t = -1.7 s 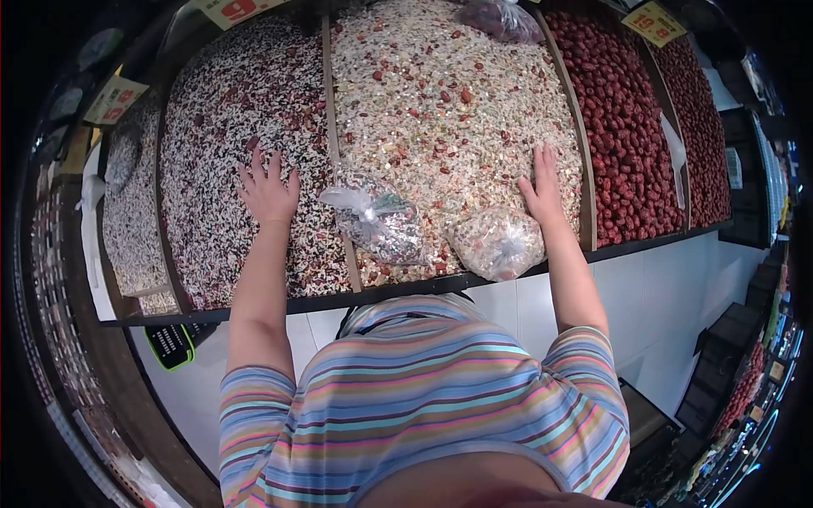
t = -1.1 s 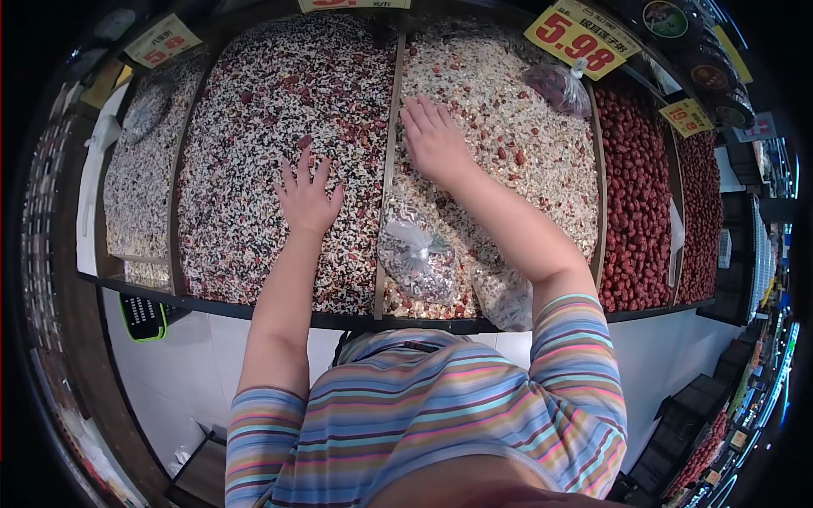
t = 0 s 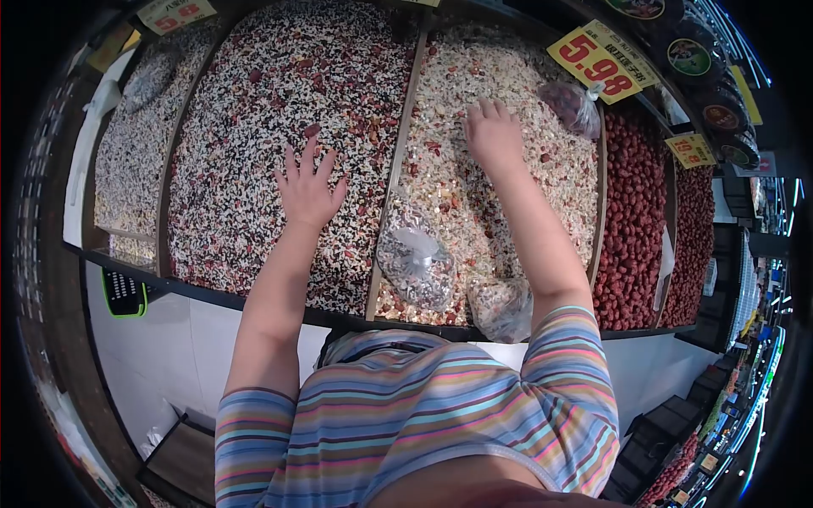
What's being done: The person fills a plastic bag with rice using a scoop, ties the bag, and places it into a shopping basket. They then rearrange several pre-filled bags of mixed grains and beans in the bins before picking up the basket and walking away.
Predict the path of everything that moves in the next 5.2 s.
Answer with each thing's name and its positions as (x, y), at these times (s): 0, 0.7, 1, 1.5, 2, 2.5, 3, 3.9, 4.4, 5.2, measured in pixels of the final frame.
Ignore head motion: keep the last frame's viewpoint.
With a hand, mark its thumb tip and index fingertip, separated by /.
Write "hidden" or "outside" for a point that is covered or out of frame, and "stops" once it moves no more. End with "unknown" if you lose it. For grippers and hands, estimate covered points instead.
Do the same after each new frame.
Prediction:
tied plastic bag of dark mixed grains: (415, 260) (415, 260) (415, 260) (415, 260) (415, 260) (415, 260) (415, 260) (413, 264) (425, 251) (363, 117)
right hand: (468, 123)/(472, 107) (446, 80)/(445, 62) (479, 86)/(479, 72) (458, 135)/(462, 112) (416, 171)/(412, 147) (477, 174)/(475, 157) (424, 142)/(426, 116) (421, 249)/(410, 239) (446, 236)/(439, 218) (392, 136)/(394, 117)

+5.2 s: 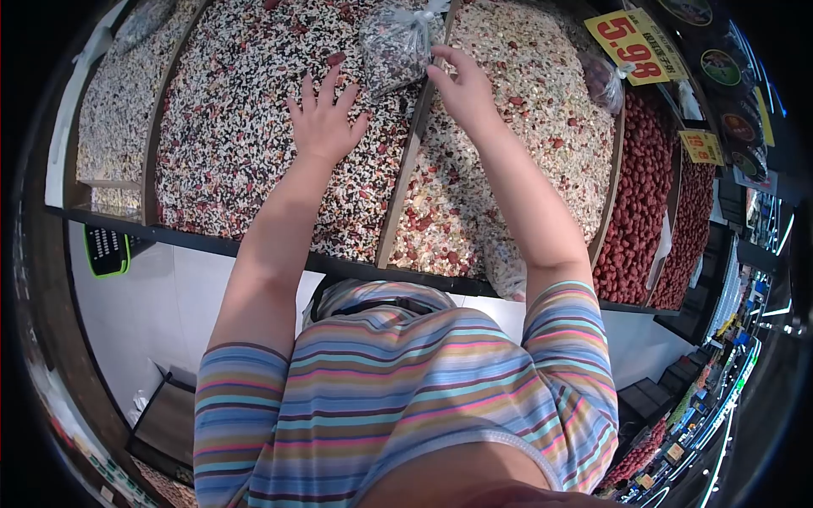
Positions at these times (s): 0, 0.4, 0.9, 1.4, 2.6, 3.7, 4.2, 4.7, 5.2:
tied plastic bag of pale mixed grains: (506, 269) (506, 269) (506, 269) (506, 269) (506, 269) (506, 269) (525, 275) (521, 266) (551, 274)
left hand: (362, 113)/(353, 85) (362, 114)/(353, 86) (364, 112)/(355, 86) (365, 113)/(355, 86) (364, 113)/(353, 86) (369, 126)/(355, 96) (416, 207)/(400, 171) (433, 162)/(414, 124) (433, 131)/(421, 97)
right hand: (431, 72)/(434, 54) (451, 145)/(449, 119) (459, 201)/(462, 169) (431, 197)/(437, 167) (455, 116)/(461, 89) (451, 286)/(464, 264) (523, 289)/(564, 274) (532, 276)/(544, 262) (577, 281)/(577, 273)

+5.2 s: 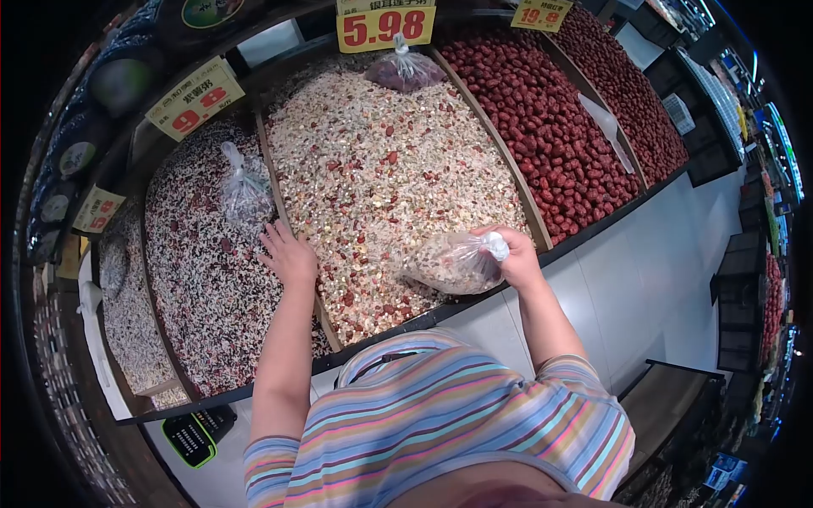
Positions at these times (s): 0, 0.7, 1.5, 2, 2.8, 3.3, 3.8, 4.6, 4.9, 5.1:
tied plastic bag of dark mixed grains: (248, 198) (248, 198) (244, 204) (246, 196) (341, 144) (462, 118) (464, 117) (465, 131) stops
tied plastic bag of pale mixed grains: (453, 263) (428, 89) stops
left hand: (300, 237)/(276, 223) (296, 241)/(274, 223) (294, 242)/(273, 227) (294, 242)/(275, 224) (297, 241)/(278, 223) (297, 241)/(277, 224) (295, 241)/(275, 223) (292, 242)/(273, 228) (311, 272)/(282, 258) (315, 303)/(292, 287)
right hand: (479, 248)/(476, 241) (441, 77)/(443, 72) (236, 193)/(241, 173) (231, 170)/(237, 165) (366, 95)/(367, 89) (486, 95)/(492, 93) (451, 147)/(464, 117) outside outside outside

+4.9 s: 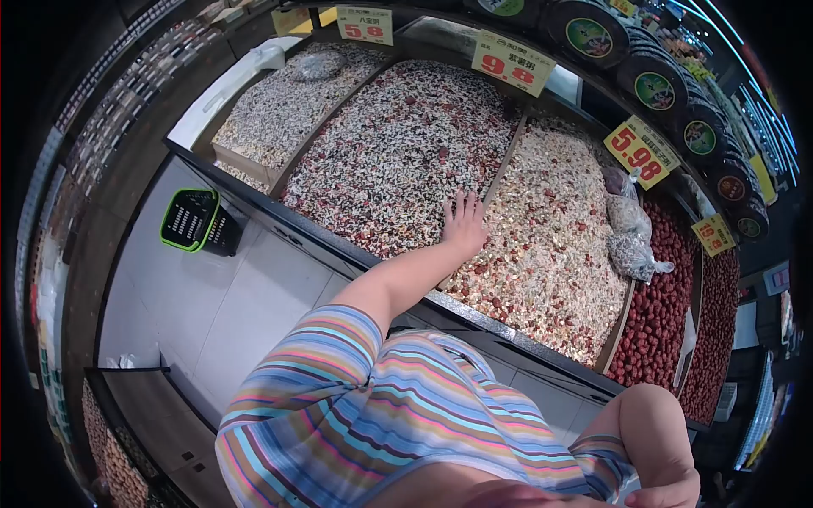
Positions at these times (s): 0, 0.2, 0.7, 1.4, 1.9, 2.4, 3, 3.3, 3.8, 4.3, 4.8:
left hand: (486, 228)/(478, 201) (473, 245)/(468, 221) (299, 273)/(294, 261) (256, 375)/(258, 380) (264, 352)/(263, 354) (225, 346)/(229, 351) (196, 312)/(200, 316) (181, 279)/(184, 283) (184, 247)/(187, 252) (206, 233)/(208, 233) (211, 231)/(212, 234)
right hand: outside outside outside (125, 401)/(130, 383) (169, 161)/(170, 171) (125, 166)/(122, 164) (155, 163)/(158, 162) (161, 165)/(161, 160) (170, 168)/(170, 166) (175, 168)/(173, 166) (177, 168)/(176, 166)

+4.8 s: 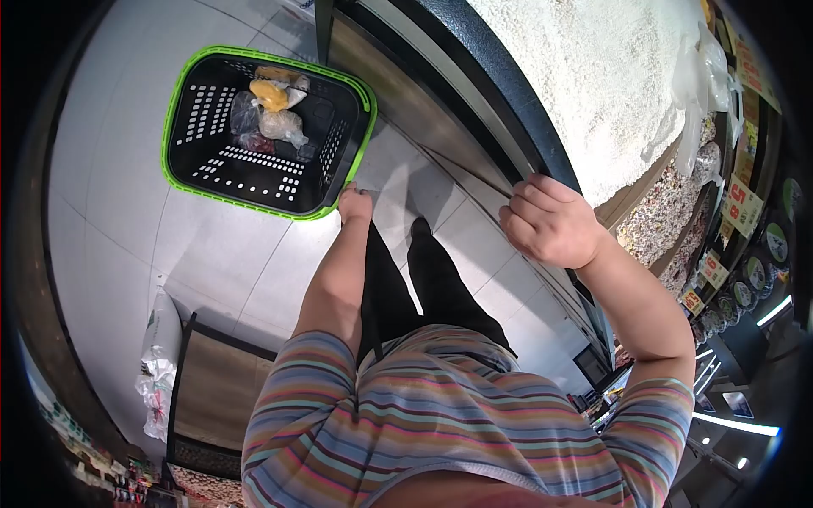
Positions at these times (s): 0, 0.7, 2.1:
left hand: (369, 192)/(353, 185) (319, 201)/(327, 197) (245, 195)/(246, 204)

